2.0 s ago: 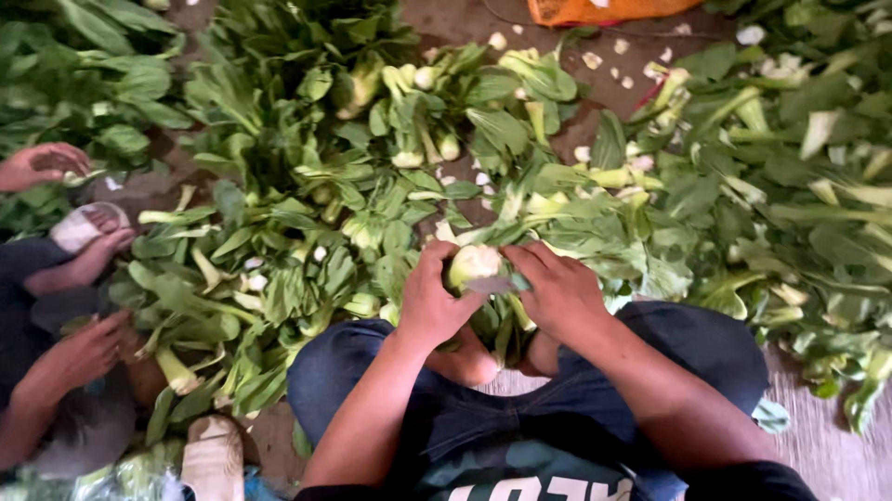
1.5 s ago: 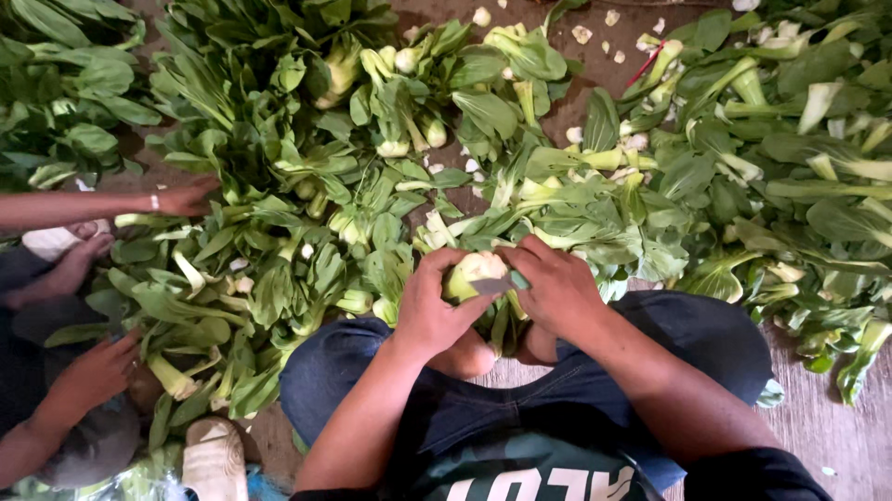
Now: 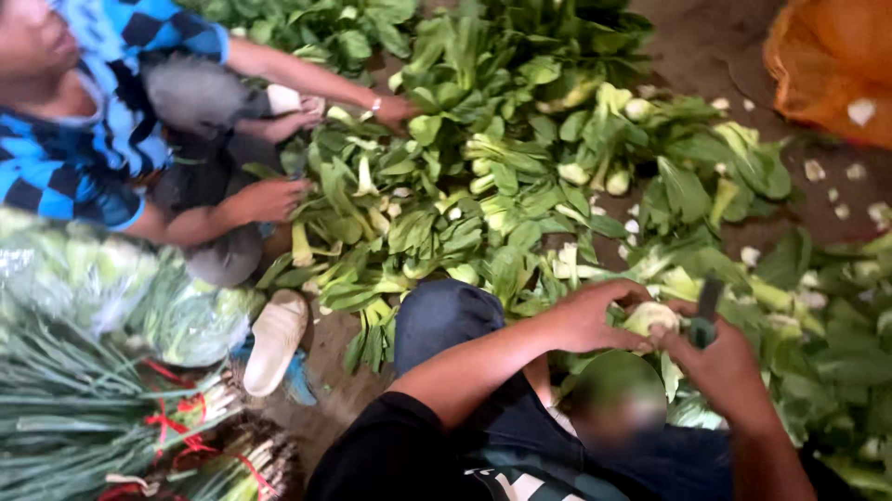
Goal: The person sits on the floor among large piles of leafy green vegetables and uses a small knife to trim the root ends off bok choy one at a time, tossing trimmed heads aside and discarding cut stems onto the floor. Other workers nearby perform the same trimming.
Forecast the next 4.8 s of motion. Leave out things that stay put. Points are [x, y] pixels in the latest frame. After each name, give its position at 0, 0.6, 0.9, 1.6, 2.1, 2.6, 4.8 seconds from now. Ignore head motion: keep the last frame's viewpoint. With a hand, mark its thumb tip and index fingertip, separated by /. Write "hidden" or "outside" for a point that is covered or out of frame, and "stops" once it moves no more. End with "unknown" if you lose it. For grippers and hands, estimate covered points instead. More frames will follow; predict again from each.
small knife with teal handle: [705, 315] hidden hidden [639, 260] [681, 314] [642, 350] [716, 344]
bok choy head: [644, 328] [586, 324] hidden hidden hidden hidden hidden
bok choy head: hidden hidden hidden [579, 265] [619, 326] [623, 325] hidden
left hand: [640, 347]/[640, 299] [579, 287]/[578, 272] [385, 110]/[401, 101] [531, 251]/[532, 226] [614, 355]/[639, 290] [624, 349]/[631, 292] [526, 173]/[515, 165]
right hand: [657, 330]/[670, 310] [699, 350]/[710, 315] [610, 316]/[619, 295] [609, 260]/[629, 251] [664, 301]/[657, 311] [652, 373]/[662, 336] [679, 340]/[680, 326]

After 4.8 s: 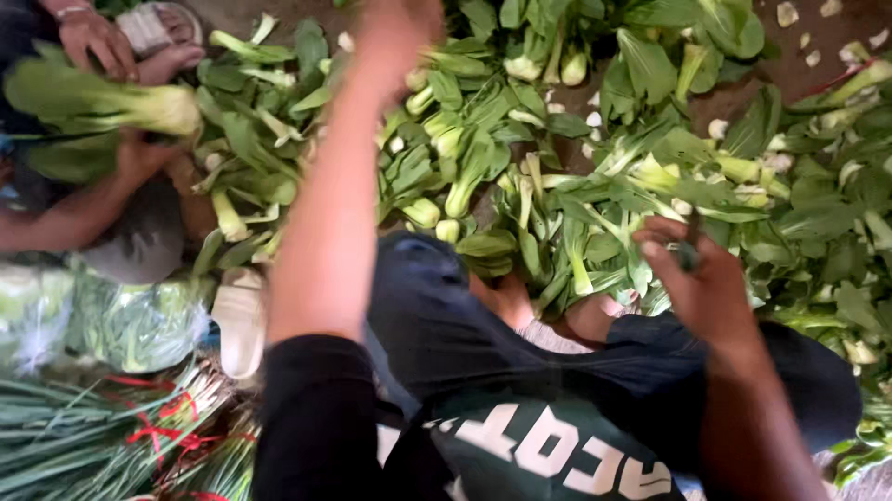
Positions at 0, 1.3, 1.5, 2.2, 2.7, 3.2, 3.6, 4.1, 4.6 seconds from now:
small knife with teal handle: [690, 244] [630, 264] [621, 263] [648, 247] [678, 228] [681, 223] [689, 221] [670, 236] [650, 252]
bok choy head: hidden [590, 239] [593, 250] [591, 240] [634, 251] [641, 269] [622, 249] [617, 249] [615, 257]
left hand: [458, 74]/[444, 64] [600, 264]/[591, 210] [599, 279]/[596, 222] [607, 271]/[594, 211] [603, 248]/[612, 211] [597, 239]/[612, 203] [611, 236]/[623, 185] [614, 245]/[625, 199] [576, 210]/[574, 158]
right hand: [652, 247]/[651, 229] [637, 274]/[640, 231] [636, 277]/[636, 231] [632, 260]/[642, 221] [649, 265]/[653, 228] [669, 261]/[611, 250] [650, 247]/[634, 230] [610, 258]/[626, 221] [611, 266]/[613, 239]

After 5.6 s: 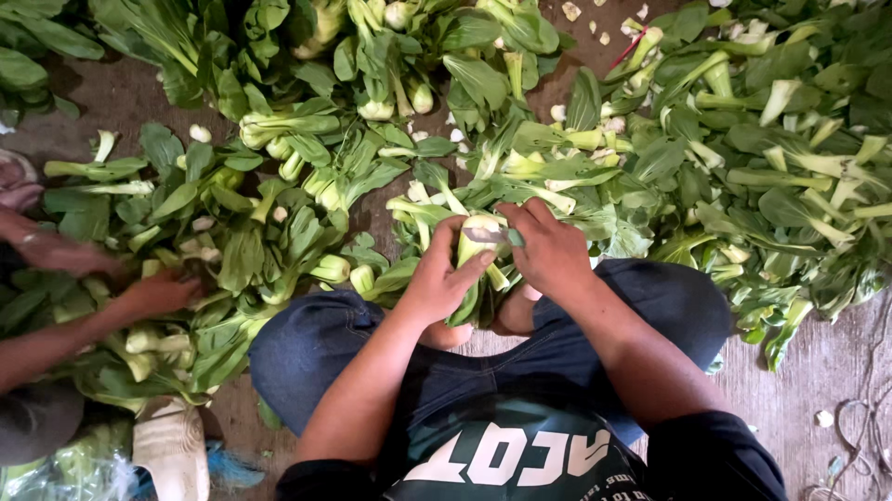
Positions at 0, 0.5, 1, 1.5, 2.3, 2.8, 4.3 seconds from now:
small knife with teal handle: [502, 237] [514, 192] [531, 157] [576, 158] [499, 186] [464, 169] [488, 206]
bok choy head: [477, 248] [469, 230] [389, 200] hidden hidden hidden hidden
left hand: [489, 256]/[473, 221] [484, 237]/[455, 209] [350, 161]/[347, 165] [278, 164]/[254, 136] unknown
right hand: [515, 247]/[499, 206] [530, 211]/[537, 187] [537, 177]/[542, 170] [564, 176]/[578, 151] [514, 215]/[517, 187] [475, 196]/[478, 165] [506, 223]/[501, 184]

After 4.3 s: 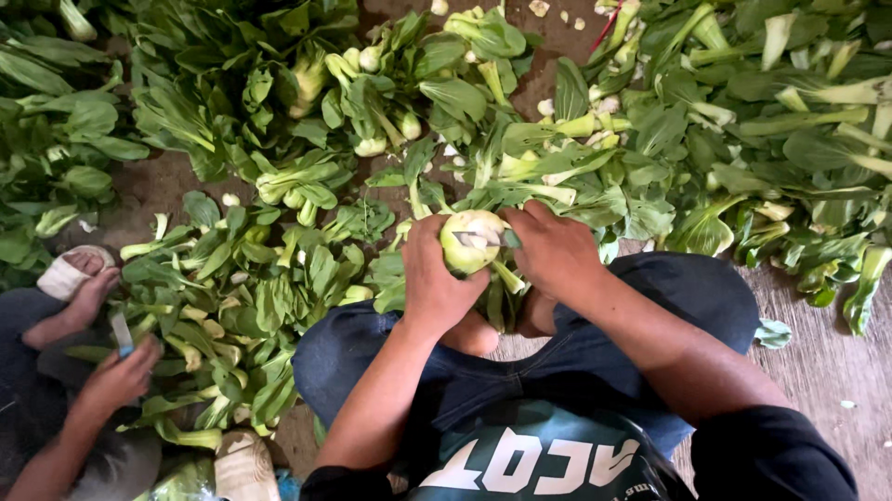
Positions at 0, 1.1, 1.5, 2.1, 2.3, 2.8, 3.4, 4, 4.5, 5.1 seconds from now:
small knife with teal handle: [496, 239] [530, 196] [543, 178] [503, 259] [506, 257] [535, 187] [540, 209] [539, 241] [499, 208] [484, 238]
bok choy head: [470, 245] [470, 246] [462, 257] [465, 275] [469, 279] [425, 274] hidden hidden hidden hidden
bok choy head: hidden hidden hidden hidden hidden hidden hidden hidden [355, 229] [453, 233]
left hand: [480, 266]/[448, 218] [478, 265]/[440, 220] [472, 283]/[445, 225] [475, 292]/[463, 232] [476, 293]/[469, 238] [345, 233]/[369, 216] [286, 197]/[270, 176] [265, 250]/[241, 245] [314, 216]/[318, 185] [460, 252]/[433, 206]
right hand: [519, 252]/[505, 214] [482, 264]/[487, 201] [530, 209]/[532, 167] [523, 267]/[497, 234] [537, 264]/[514, 233] [524, 198]/[527, 180] [527, 218]/[527, 200] [542, 251]/[533, 226] [497, 219]/[491, 195] [504, 247]/[483, 209]

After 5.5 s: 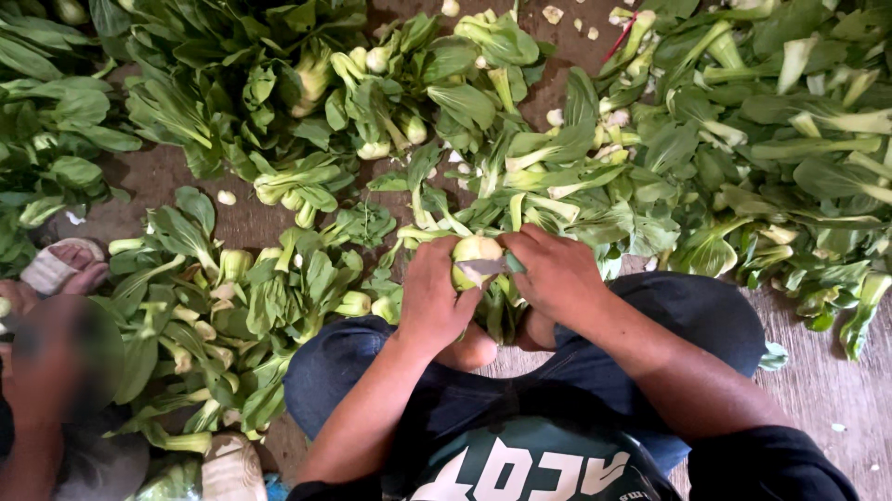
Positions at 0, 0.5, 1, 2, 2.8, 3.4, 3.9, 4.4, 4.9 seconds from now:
small knife with teal handle: [498, 264] [504, 260] [511, 257] [520, 237] [518, 234] [513, 207] [519, 247] [499, 270] [526, 246]
bok choy head: hidden hidden hidden hidden [414, 276] [432, 220] [471, 256] [476, 264] [467, 269]
left hand: [479, 284]/[460, 242] [474, 275]/[449, 225] [470, 290]/[457, 245] [223, 177]/[213, 174] [400, 260]/[394, 254] [455, 274]/[449, 250] [477, 278]/[454, 238] [481, 291]/[457, 252] [475, 287]/[452, 254]
right hand: [516, 271]/[505, 240] [467, 276]/[472, 214] [509, 279]/[497, 241] [515, 246]/[513, 205] [515, 248]/[516, 220] [482, 244]/[484, 190] [498, 270]/[497, 215] [521, 283]/[503, 246] [521, 254]/[515, 232]

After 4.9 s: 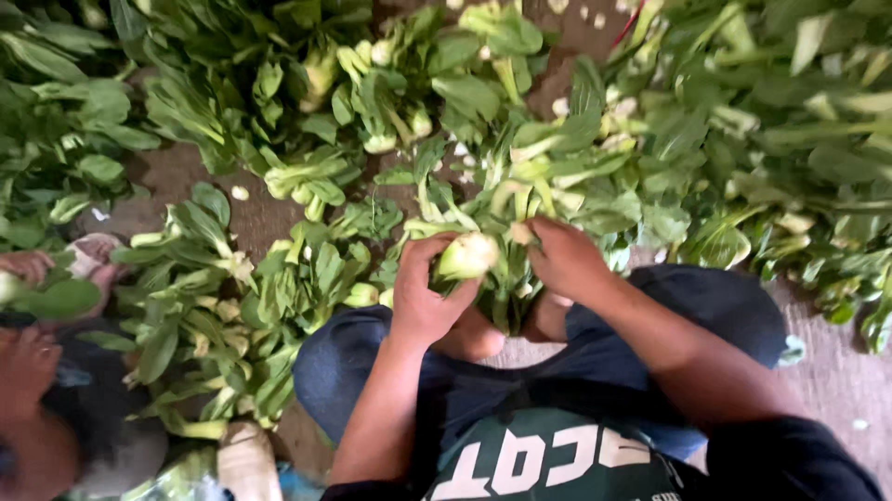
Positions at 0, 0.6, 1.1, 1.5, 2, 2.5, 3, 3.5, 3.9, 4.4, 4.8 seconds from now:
small knife with teal handle: [530, 237] hidden hidden hidden [713, 174] [638, 197] [557, 221] [470, 246] [483, 245] [519, 236] [525, 238]
bok choy head: [468, 259] [486, 267] hidden hidden hidden hidden hidden hidden hidden hidden hidden
bok choy head: hidden hidden [390, 318] [390, 318] [434, 295] [430, 223] stops
bok choy head: hidden hidden [345, 359] [345, 359] [345, 359] [332, 369] [297, 314] [419, 243] [447, 246] [456, 265] [453, 294]
left hand: [477, 276]/[452, 244] [453, 238]/[436, 226] unknown
right hand: [525, 245]/[518, 223] [542, 196]/[548, 154] [584, 178]/[583, 156] [718, 175]/[729, 170] [685, 186]/[692, 173] [683, 198]/[687, 183] [580, 212]/[577, 194] [488, 256]/[466, 219] [499, 260]/[483, 224] [499, 261]/[486, 215] [509, 264]/[494, 229]

